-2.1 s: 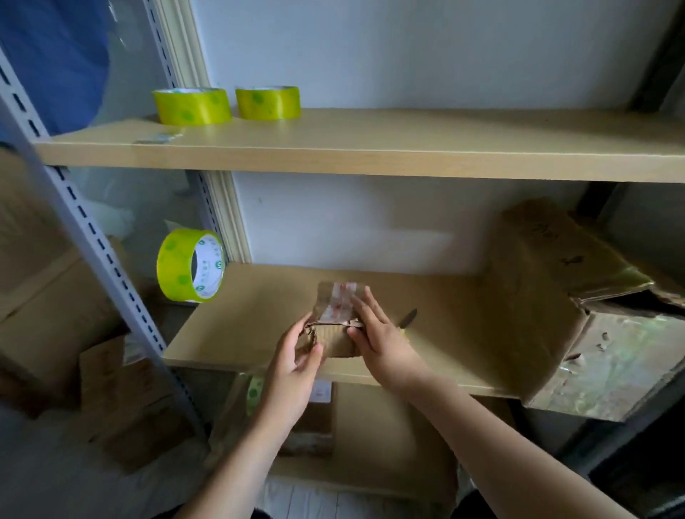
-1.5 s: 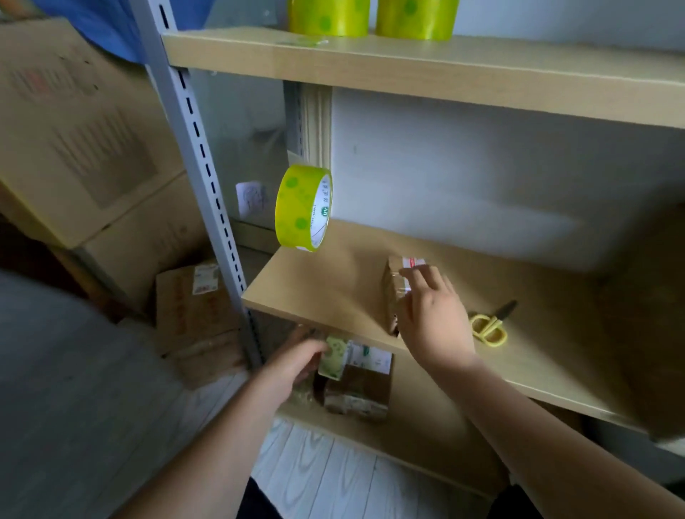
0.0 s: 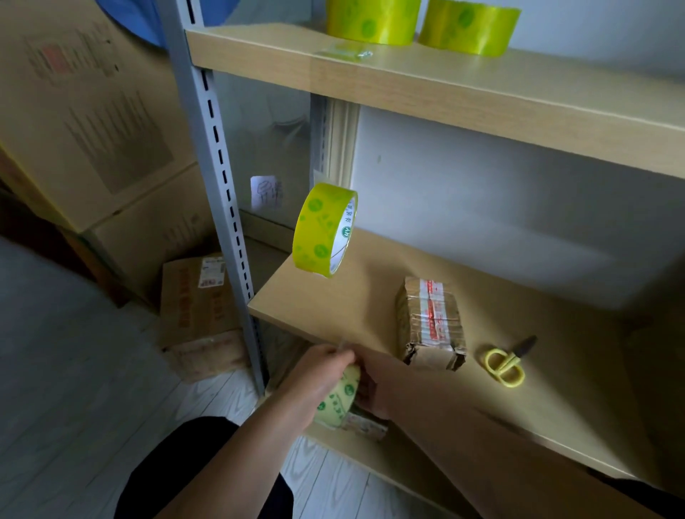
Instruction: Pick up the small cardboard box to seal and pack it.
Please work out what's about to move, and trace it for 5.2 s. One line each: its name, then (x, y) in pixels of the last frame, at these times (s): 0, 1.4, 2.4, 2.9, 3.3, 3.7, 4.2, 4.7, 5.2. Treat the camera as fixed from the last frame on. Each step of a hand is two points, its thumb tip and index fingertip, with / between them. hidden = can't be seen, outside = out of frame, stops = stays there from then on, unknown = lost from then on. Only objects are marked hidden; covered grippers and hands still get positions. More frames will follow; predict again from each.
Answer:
small cardboard box with shipping label: (430, 323) (430, 323) (430, 323) (430, 323) (446, 346) (470, 355) (456, 345) (452, 335) (452, 333)
thin pale tape roll with green print: (338, 394) (445, 446) (434, 450) (433, 434) (438, 423) (446, 411) (439, 411) (438, 380) (420, 414)
left hand: (354, 353)/(358, 367) (457, 387)/(447, 412) (442, 390)/(438, 417) (439, 374)/(437, 397) (445, 367)/(458, 399) (454, 356)/(469, 401) (469, 363)/(477, 396) (460, 309)/(470, 350) (423, 399)/(448, 411)
right hand: (336, 346)/(337, 361) (463, 308)/(455, 309) (420, 347)/(414, 299) (420, 352)/(414, 305) (441, 327)/(425, 320) (457, 319)/(466, 352) (439, 303)/(461, 338) (436, 295)/(441, 301) (437, 302)/(431, 268)

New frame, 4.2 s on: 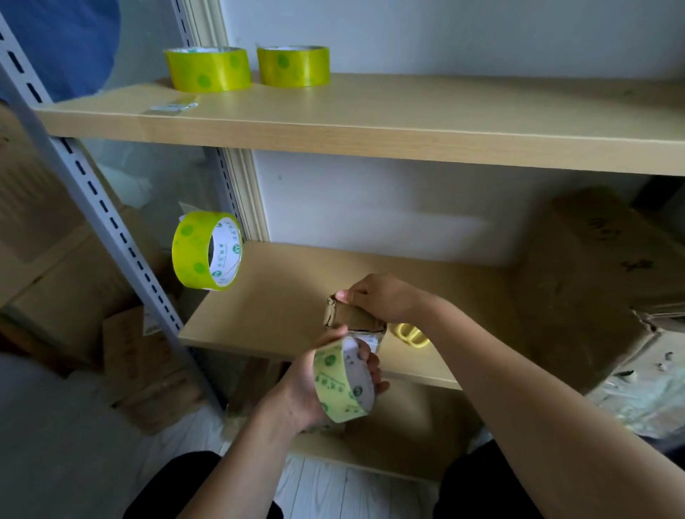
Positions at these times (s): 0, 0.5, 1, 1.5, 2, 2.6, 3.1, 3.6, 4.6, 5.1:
small cardboard box with shipping label: (354, 321) (349, 314) (353, 312) (367, 306) (370, 302) (386, 285) (400, 287) (403, 278) (402, 328) (400, 324)
thin pale tape roll with green print: (344, 379) (349, 356) (345, 390) (351, 368) (342, 369) (341, 355) (331, 359) (353, 341) (367, 343) (353, 369)
left hand: (358, 332)/(369, 358) (348, 291)/(373, 323) (344, 376)/(366, 381) (324, 347)/(330, 363) (355, 326)/(355, 367) (352, 326)/(340, 363) (359, 309)/(340, 353) (363, 299)/(347, 333) (388, 315)/(382, 334) (366, 339)/(370, 357)
right hand: (334, 290)/(359, 314) (325, 283)/(342, 289) (334, 290)/(329, 263) (353, 286)/(359, 253) (353, 280)/(359, 249) (395, 240)/(387, 244) (421, 236)/(407, 263) (429, 248)/(402, 267) (400, 285)/(398, 289) (411, 283)/(405, 293)

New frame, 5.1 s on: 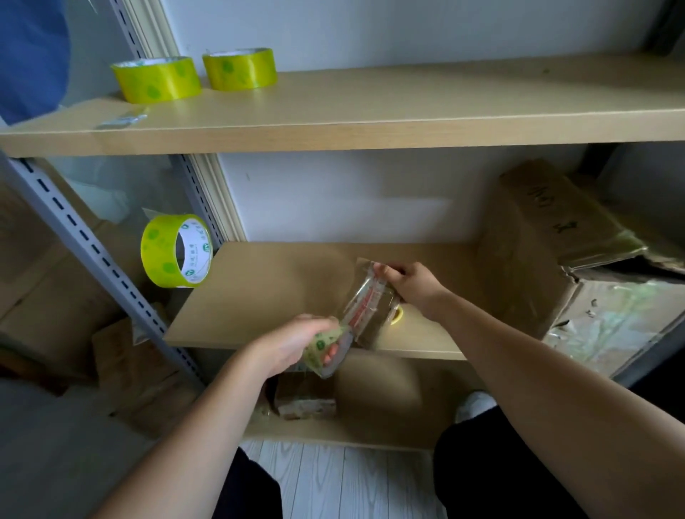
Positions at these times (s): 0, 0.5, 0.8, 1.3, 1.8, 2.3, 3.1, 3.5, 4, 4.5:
small cardboard box with shipping label: (370, 304) (368, 297) (369, 292) (365, 265) (364, 314) (355, 320) (371, 304) (377, 315) (364, 313) (381, 315)
thin pale tape roll with green print: (327, 349) (337, 363) (331, 361) (352, 319) (349, 361) (334, 373) (350, 386) (364, 388) (362, 385) (347, 380)
left hand: (337, 319)/(343, 336) (346, 316)/(340, 355) (349, 331)/(349, 347) (362, 273)/(358, 300) (368, 316)/(354, 332) (351, 320)/(344, 357) (361, 339)/(361, 376) (374, 353)/(379, 370) (375, 351)/(374, 363) (365, 346)/(350, 378)
right hand: (376, 264)/(373, 274) (386, 262)/(384, 280) (389, 249)/(387, 266) (384, 274)/(367, 280) (351, 294)/(359, 316) (345, 287)/(340, 286) (368, 279)/(372, 264) (384, 290)/(391, 302) (347, 341)/(363, 278) (371, 309)/(369, 303)

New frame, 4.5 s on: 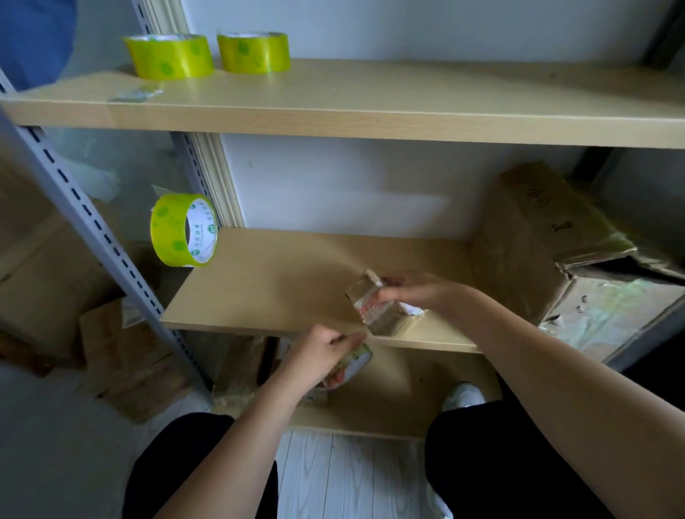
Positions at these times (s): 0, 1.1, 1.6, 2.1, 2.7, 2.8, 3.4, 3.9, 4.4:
small cardboard box with shipping label: (382, 304) (386, 290) (395, 289) (339, 289) (300, 304) stops
thin pale tape roll with green print: (346, 366) (367, 327) (382, 343) (306, 331) (281, 346) (280, 346) (280, 338) (280, 334) (272, 333)
yellow-handled scissors: (393, 305) (393, 305) (393, 305) (393, 305) (381, 285) (388, 284) (370, 301) (340, 318) (331, 302)
left hand: (365, 333)/(349, 364) (379, 305)/(378, 316) (391, 303)/(396, 310) (330, 300)/(328, 312) (300, 317)/(301, 326) (300, 316)/(301, 326) (299, 313)/(300, 326) (299, 314)/(297, 326) (293, 310)/(291, 322)
right hand: (373, 298)/(369, 293) (377, 278)/(379, 251) (388, 274)/(386, 250) (341, 276)/(339, 267) (385, 288)/(390, 283) (396, 289)/(403, 273) (374, 315)/(378, 326) (342, 307)/(348, 354) (327, 309)/(342, 328)

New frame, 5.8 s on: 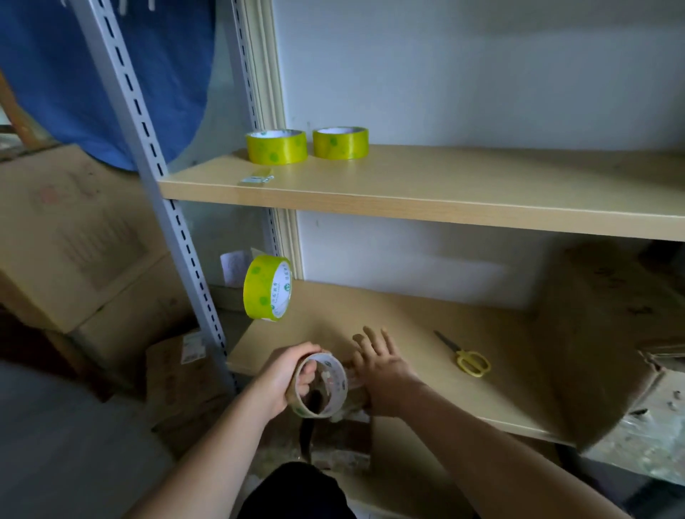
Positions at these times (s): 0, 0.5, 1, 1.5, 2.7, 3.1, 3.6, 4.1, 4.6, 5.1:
small cardboard box with shipping label: (351, 380) (350, 354) (382, 368) (377, 386) outside outside outside outside outside outside
thin pale tape roll with green print: (318, 385) (287, 377) (305, 377) (304, 395) (393, 510) outside outside outside outside outside
left hand: (317, 348)/(325, 358) (290, 328)/(301, 339) (314, 328)/(325, 338) (315, 336)/(329, 348) (420, 483)/(429, 501) (440, 497)/(461, 506) (444, 508)/(408, 507) outside outside outside
right hand: (363, 404)/(354, 348) (347, 396)/(366, 333) (377, 374)/(383, 351) (383, 379)/(384, 358) outside/(438, 488) (447, 474)/(446, 477) outside outside outside/(531, 502) (433, 516)/(423, 485)

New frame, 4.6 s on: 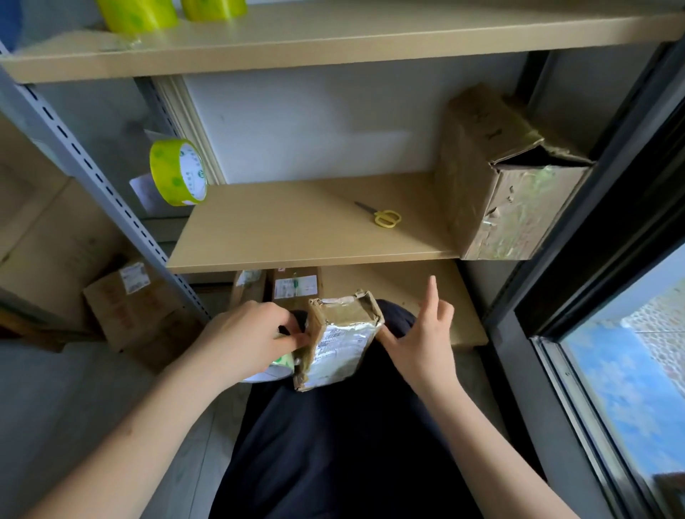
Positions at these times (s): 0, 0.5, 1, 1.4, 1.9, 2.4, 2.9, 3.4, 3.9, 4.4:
small cardboard box with shipping label: (338, 340) (348, 333) (358, 334) stops
thin pale tape roll with green print: (270, 364) (289, 353) (291, 362) (297, 340) (272, 355) (258, 374) (261, 376) (249, 376) (266, 326) (267, 316)
yellow-handled scissors: (381, 216) (381, 216) (377, 214) (372, 222) (380, 342) (324, 401) (315, 386) (321, 399) (401, 181) (384, 205)
left hand: (311, 332)/(297, 339) (330, 314)/(319, 326) (327, 320)/(308, 323) (327, 305)/(318, 302) (303, 319)/(307, 334) (283, 337)/(296, 349) (292, 336)/(294, 340) (283, 343)/(282, 349) (287, 289)/(288, 297) (280, 279)/(283, 285)
right hand: (373, 324)/(418, 282) (350, 300)/(343, 289) (395, 214)/(392, 219) (382, 221)/(383, 221) (389, 342)/(384, 392) (306, 402)/(322, 446) (302, 390)/(314, 427) (308, 404)/(317, 429) (393, 196)/(404, 205) (382, 213)/(386, 202)

